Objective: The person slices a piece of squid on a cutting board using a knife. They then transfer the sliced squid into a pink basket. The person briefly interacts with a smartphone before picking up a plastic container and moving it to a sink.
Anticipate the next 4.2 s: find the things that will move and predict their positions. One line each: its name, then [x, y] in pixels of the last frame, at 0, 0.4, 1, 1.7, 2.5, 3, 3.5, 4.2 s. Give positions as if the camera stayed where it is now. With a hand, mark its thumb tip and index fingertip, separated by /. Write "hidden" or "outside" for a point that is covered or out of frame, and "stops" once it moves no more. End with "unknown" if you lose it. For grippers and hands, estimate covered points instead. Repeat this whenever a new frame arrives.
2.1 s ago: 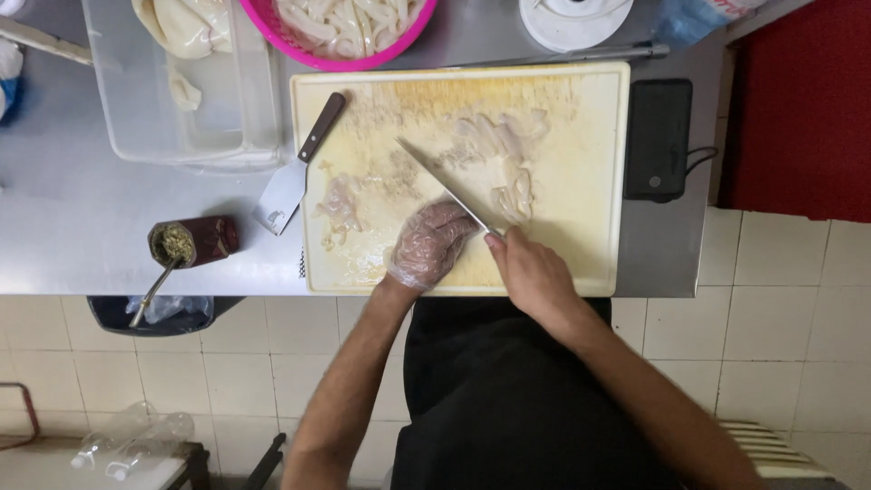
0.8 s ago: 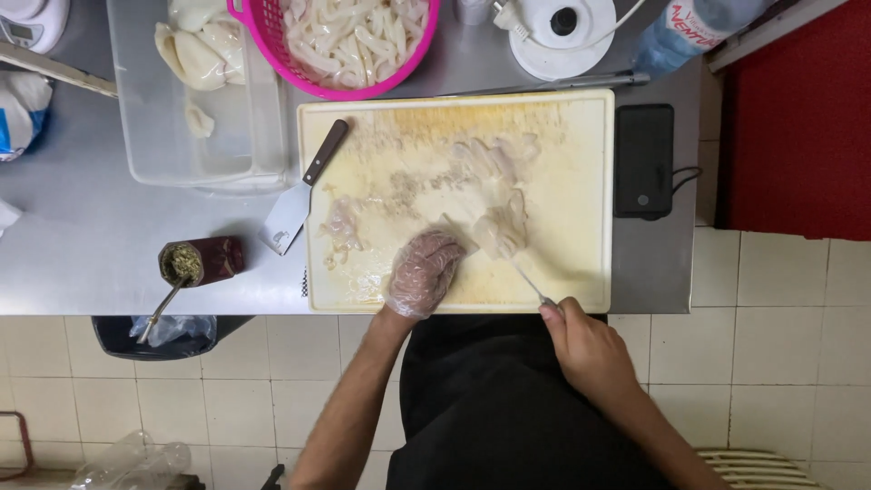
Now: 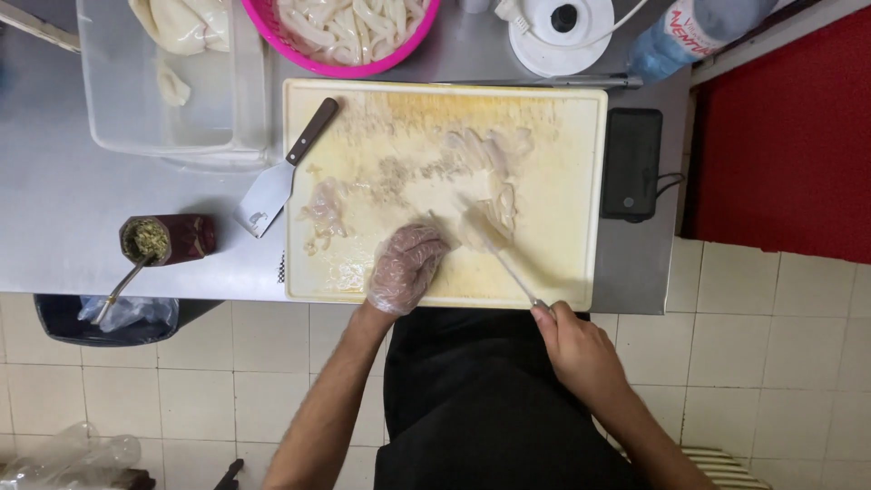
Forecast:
white-handled kitchen knife: [514, 276] [483, 278] [491, 277] [503, 275] [487, 283] [458, 272] [486, 270] [567, 182]
sliced squid strips: [493, 197] [493, 197] [493, 197] [493, 197] [493, 197] [493, 197] [493, 197] [475, 205]
left hand: [440, 252]/[448, 245] [437, 247]/[448, 240] [438, 249]/[446, 240] [441, 254]/[442, 246] [430, 262]/[436, 254] [425, 260]/[435, 249] [388, 235]/[380, 223] [453, 181]/[457, 181]
right hand: [536, 313]/[552, 335] [506, 315]/[528, 332] [515, 322]/[536, 332] [535, 319]/[548, 338] [525, 313]/[536, 340] [491, 307]/[514, 326] [527, 301]/[531, 330] [564, 235]/[587, 234]

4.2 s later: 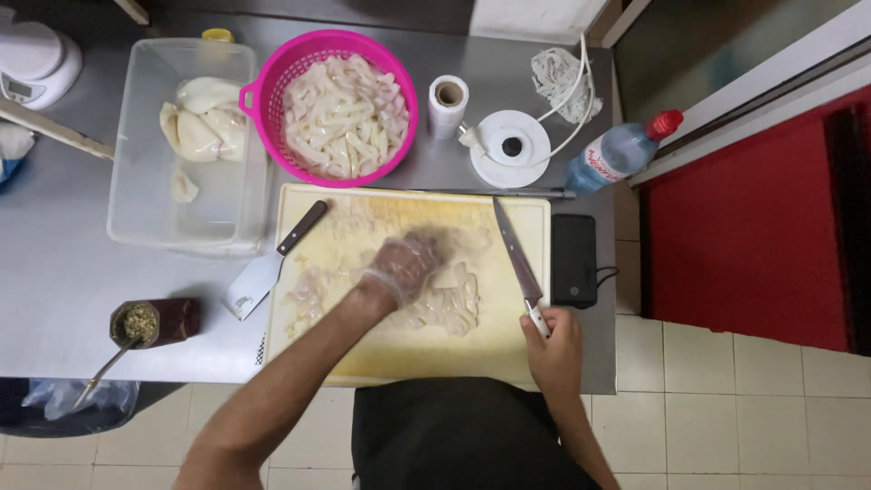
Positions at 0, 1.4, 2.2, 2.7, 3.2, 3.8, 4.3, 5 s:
black smartphone: [573, 260] [574, 255] [585, 255] [612, 262] [616, 266] [612, 264] [619, 257] [624, 273]
sliced squid strips: [446, 289] [462, 301] [382, 269] [311, 105] [317, 110] [325, 111] [323, 115] [347, 119]
left hand: [426, 268]/[430, 267] [483, 329]/[473, 293] [391, 269]/[402, 273] [304, 112]/[308, 86] [341, 111]/[300, 86] [339, 112]/[310, 108] [318, 119]/[314, 110] [322, 115]/[313, 113]
right hand: [523, 317]/[543, 317] [587, 260]/[599, 258] [611, 250]/[594, 246] [610, 277]/[614, 255] [610, 287]/[617, 255] [593, 289]/[606, 255] [605, 296]/[622, 258] [596, 300]/[622, 264]

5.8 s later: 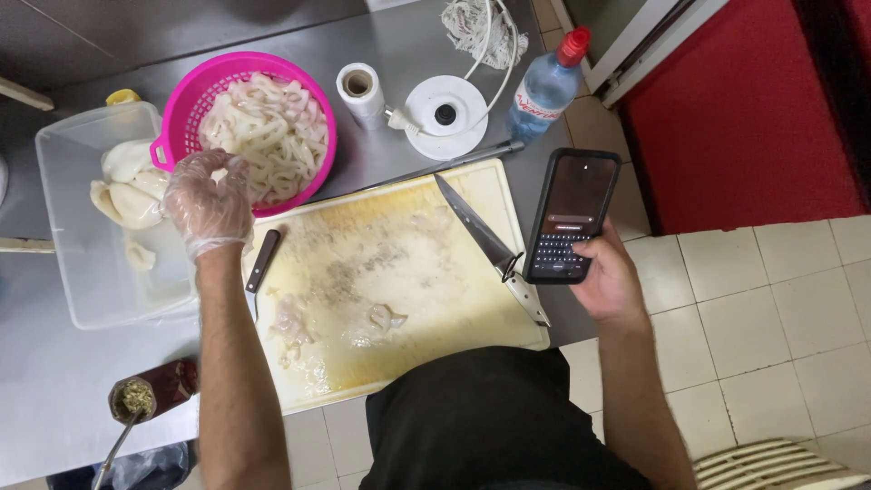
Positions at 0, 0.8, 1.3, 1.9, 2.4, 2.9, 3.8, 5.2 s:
black smartphone: [572, 216] [571, 208] [569, 211] [577, 220] [579, 223] [569, 209] [563, 228] [634, 189]
left hand: [233, 162]/[228, 158] [230, 168]/[223, 167] [230, 163]/[223, 161] [250, 170]/[236, 169] [253, 172]/[237, 170] [238, 166]/[230, 167] [407, 339]/[405, 326] [386, 320]/[395, 313]
right hand: [579, 252]/[578, 210] [582, 250]/[580, 197] [567, 272]/[574, 205] [574, 256]/[583, 213] [569, 266]/[582, 215] [574, 275]/[574, 203] [587, 219]/[568, 211] [697, 144]/[657, 154]

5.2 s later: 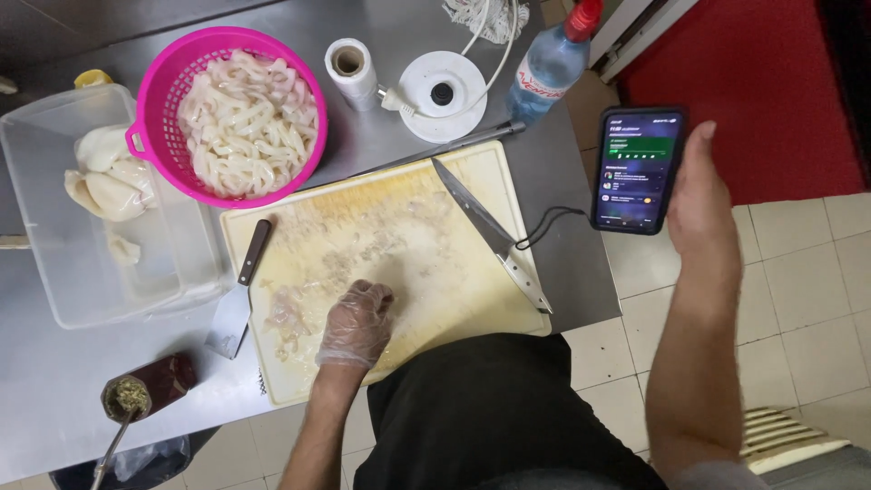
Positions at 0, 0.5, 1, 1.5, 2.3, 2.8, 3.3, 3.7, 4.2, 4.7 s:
black smartphone: [637, 170] [552, 202] stops
small flat squid tube: hidden hidden hidden hidden hidden hidden hidden hidden [125, 193] [107, 190]
left hand: [381, 308]/[391, 301] [378, 308]/[379, 293] [269, 189]/[268, 170] [186, 106]/[178, 80] [175, 104]/[173, 78] [167, 84]/[177, 72] [146, 78]/[144, 57] [263, 137]/[257, 107] [121, 197]/[122, 224] [112, 200]/[116, 199]
right hand: [712, 124]/[665, 134] [598, 165]/[578, 183] [618, 207]/[610, 214] [595, 239]/[585, 229] [587, 236]/[586, 228] [588, 236]/[588, 227] [569, 241]/[580, 224] [571, 224]/[574, 204] [570, 209]/[574, 204] [561, 215]/[570, 201]

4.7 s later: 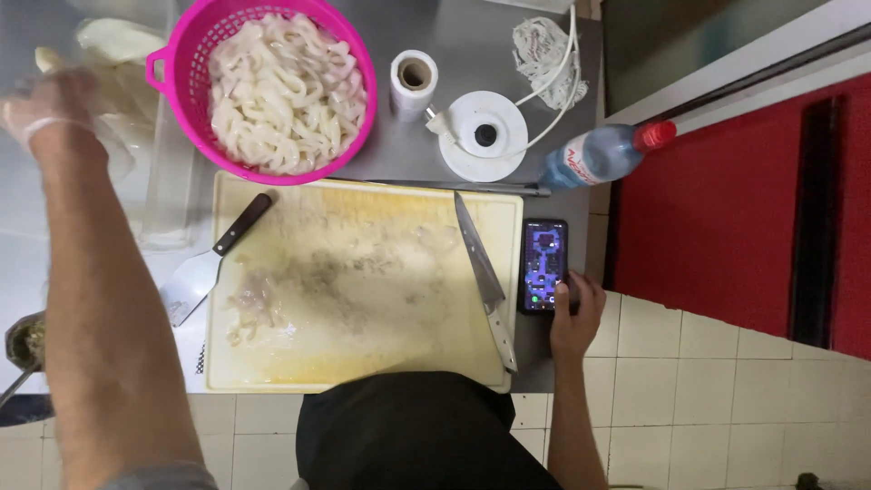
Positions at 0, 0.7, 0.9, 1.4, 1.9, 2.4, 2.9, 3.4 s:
small flat squid tube: [82, 88] [308, 264] stops
large white squid tube: [91, 106] [91, 106] [91, 106] [120, 90] [101, 81] [25, 50] outside [66, 77]
left hand: [86, 103]/[90, 103] [291, 266]/[290, 282] [201, 205]/[211, 202] [150, 73]/[107, 105] [165, 55]/[146, 78] [45, 76]/[18, 100] outside [20, 88]/[5, 82]
right hand: [561, 286]/[570, 274] [609, 286]/[586, 272] [619, 280]/[585, 272] [595, 270]/[569, 280] [601, 273]/[575, 273] [613, 316]/[583, 316] [596, 312]/[584, 320] [589, 318]/[583, 315]

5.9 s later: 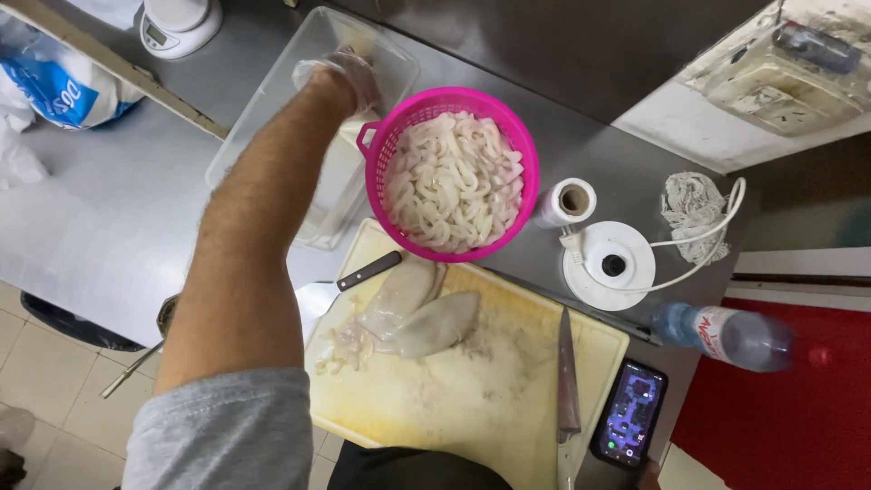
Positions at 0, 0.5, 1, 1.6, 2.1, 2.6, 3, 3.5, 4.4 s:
clear plastic container: [310, 125] [310, 125] [310, 125] [310, 125] [310, 125] [310, 125] [310, 125] [310, 125] [285, 129]
folded white squid tube: [357, 84] [344, 91] [315, 48] [421, 307] [411, 369] stops
small white squid scrap: [291, 163] [291, 163] [291, 163] [291, 163] [292, 147] [292, 133] [301, 165] hidden hidden
left hand: [380, 122]/[367, 85] [348, 100]/[328, 109] [306, 49]/[299, 47] [409, 318]/[416, 297] [319, 165]/[316, 162] [304, 153]/[301, 149] [313, 157]/[320, 164] [386, 336]/[407, 326] [237, 209]/[247, 180]

